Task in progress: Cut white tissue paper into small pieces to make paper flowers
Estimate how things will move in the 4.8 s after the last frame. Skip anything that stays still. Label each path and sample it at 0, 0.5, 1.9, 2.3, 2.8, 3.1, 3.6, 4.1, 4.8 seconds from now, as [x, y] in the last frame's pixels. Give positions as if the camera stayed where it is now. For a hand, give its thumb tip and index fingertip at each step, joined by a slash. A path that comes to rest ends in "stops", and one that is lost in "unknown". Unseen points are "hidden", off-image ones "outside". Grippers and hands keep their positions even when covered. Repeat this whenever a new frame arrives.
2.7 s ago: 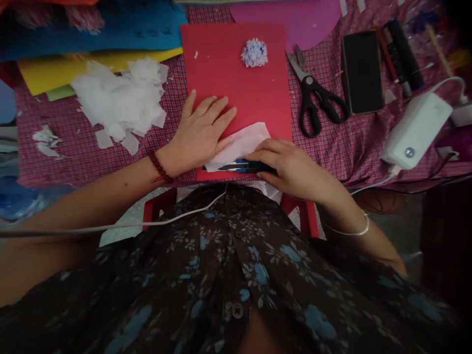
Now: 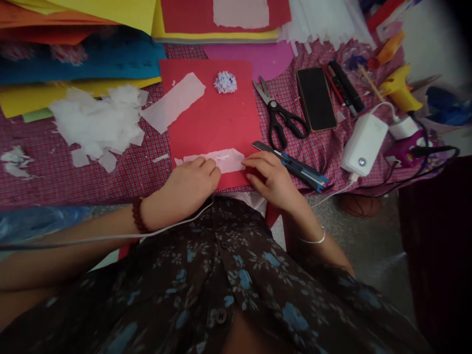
white tissue strip with ragged edge: [218, 160] [221, 161] [223, 158] [221, 160] [218, 146] [188, 135] [192, 125] [194, 102] [191, 86]
left hand: [212, 180]/[213, 181] [210, 163]/[209, 164] [223, 162]/[224, 164] [219, 177]/[218, 175] [224, 162]/[221, 148] [203, 133]/[205, 130] [192, 133]/[194, 134] [182, 122]/[183, 120] [163, 87]/[160, 86]
right hand: [250, 174]/[239, 166] [249, 173]/[229, 155] [248, 139]/[234, 131] [254, 150]/[232, 148] [229, 134]/[229, 138] [209, 75]/[215, 102] [215, 124]/[207, 122] [214, 94]/[221, 105] [219, 86]/[223, 96]

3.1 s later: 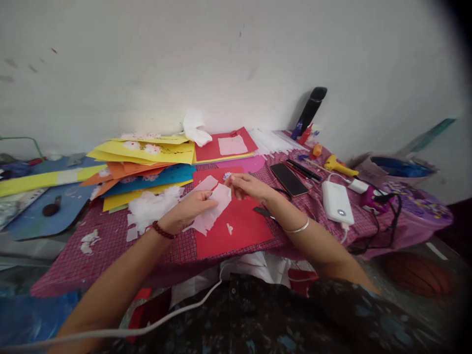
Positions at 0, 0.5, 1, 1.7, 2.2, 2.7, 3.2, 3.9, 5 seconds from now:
white tissue strip with ragged edge: [213, 207] [214, 202] [216, 190] [215, 183] [216, 185] [216, 186] [217, 189] [217, 190] [220, 183]
left hand: [222, 205]/[222, 204] [214, 207]/[214, 208] [209, 201]/[209, 200] [201, 185]/[199, 185] [197, 190]/[197, 187] [195, 190]/[196, 187] [207, 192]/[204, 183] [204, 191]/[197, 189] [228, 198]/[229, 204]
right hand: [225, 179]/[228, 189] [228, 200]/[223, 199] [227, 185]/[230, 189] [229, 181]/[232, 185] [235, 184]/[233, 183] [235, 184]/[235, 184] [229, 186]/[234, 185] [228, 184]/[233, 191] [234, 178]/[240, 180]

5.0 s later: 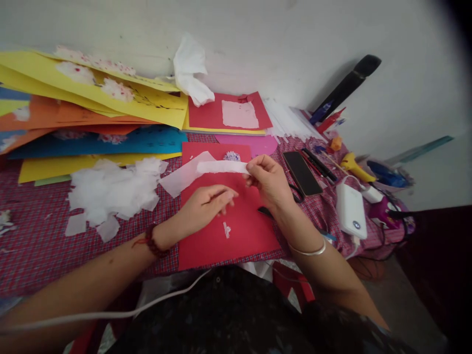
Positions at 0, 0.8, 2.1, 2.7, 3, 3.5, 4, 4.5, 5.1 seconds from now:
black-handled scissors: [291, 189] [277, 182] [197, 194] [195, 189] [197, 187] [203, 183] [199, 184] stops
white tissue strip with ragged edge: [223, 167] [166, 155] [146, 144] [150, 147] [154, 144] [166, 148] [162, 148] [163, 147] [187, 165]
left hand: [232, 193]/[231, 200] [188, 159]/[173, 158] [143, 137]/[139, 137] [151, 137]/[147, 141] [160, 138]/[154, 143] [177, 156]/[172, 150] [180, 160]/[177, 145] [179, 161]/[178, 142] [199, 179]/[198, 172]
right hand: [244, 164]/[250, 168] [270, 186]/[265, 177] [238, 207]/[213, 199] [234, 203]/[212, 198] [236, 199]/[211, 192] [238, 197]/[215, 192] [235, 198]/[218, 196] [235, 195]/[210, 196] [233, 192]/[216, 202]

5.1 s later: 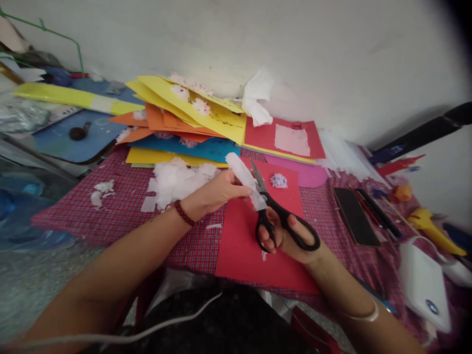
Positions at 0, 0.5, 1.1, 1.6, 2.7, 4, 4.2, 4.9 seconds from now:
black-handled scissors: [268, 202] [268, 205] [269, 199] [267, 198] [283, 192] [201, 232] [201, 233] [197, 236]
white tissue strip with ragged edge: [246, 178] [244, 175] [249, 182] [248, 186] [250, 168] [170, 198] [144, 208] [159, 199]
left hand: [253, 193]/[253, 186] [256, 195]/[256, 189] [252, 179]/[245, 177] [252, 185]/[251, 179] [246, 178]/[238, 175] [159, 209]/[159, 197] [157, 201]/[149, 194] [173, 200]/[162, 202]
right hand: [288, 216]/[265, 220] [281, 218]/[259, 217] [289, 219]/[262, 215] [286, 215]/[262, 214] [295, 207]/[273, 206] [206, 263]/[201, 251] [208, 273]/[202, 257] [189, 267]/[190, 246]

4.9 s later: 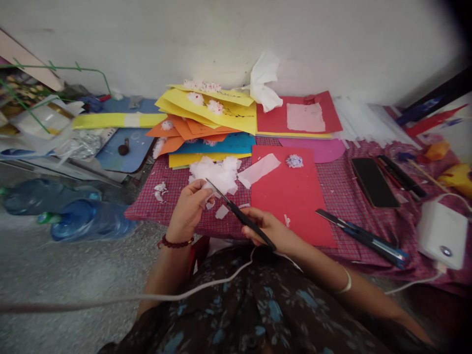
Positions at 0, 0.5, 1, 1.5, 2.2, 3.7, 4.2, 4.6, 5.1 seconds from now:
black-handled scissors: [237, 212] [242, 203] [239, 213] [235, 209] [292, 204] [321, 197] [337, 189] stops
small white tissue piece: hidden hidden hidden hidden hidden [241, 190] [245, 196] [227, 201] [185, 189]
left hand: [216, 190]/[209, 193] [212, 193]/[208, 176] [213, 192]/[214, 171] [216, 192]/[219, 172] [206, 177]/[207, 174] [240, 187]/[239, 175] [241, 198]/[237, 189] [230, 205]/[225, 194] [185, 191]/[183, 185]
right hand: [239, 229]/[233, 220] [250, 218]/[244, 218] [250, 228]/[247, 229] [244, 223]/[241, 223] [291, 219]/[287, 199] [331, 215]/[328, 195] [294, 209]/[286, 202] [228, 208]/[227, 204] [234, 195]/[230, 190]

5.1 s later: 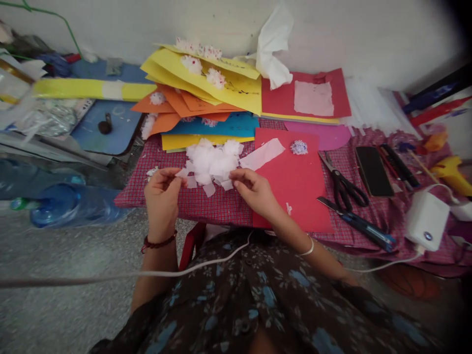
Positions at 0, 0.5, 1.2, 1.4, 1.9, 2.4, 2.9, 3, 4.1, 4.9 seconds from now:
small layered white tissue piece: hidden hidden hidden [228, 166] [234, 182] [230, 180] [227, 179] [226, 178] [230, 181] [233, 181]
left hand: [183, 177]/[180, 170] [210, 172]/[211, 171] [225, 170]/[230, 169] [224, 163]/[226, 165] [232, 181]/[229, 184] [226, 180]/[223, 185] [225, 181]/[223, 169] [219, 180]/[221, 168] [231, 185]/[228, 182] [231, 184]/[228, 188]
right hand: [237, 182]/[232, 177] [244, 190]/[236, 186] [246, 189]/[238, 188] [247, 188]/[239, 187] [238, 186]/[233, 181] [235, 180]/[231, 180] [230, 185]/[230, 173] [230, 184]/[230, 171] [232, 182]/[230, 170] [234, 180]/[234, 171]

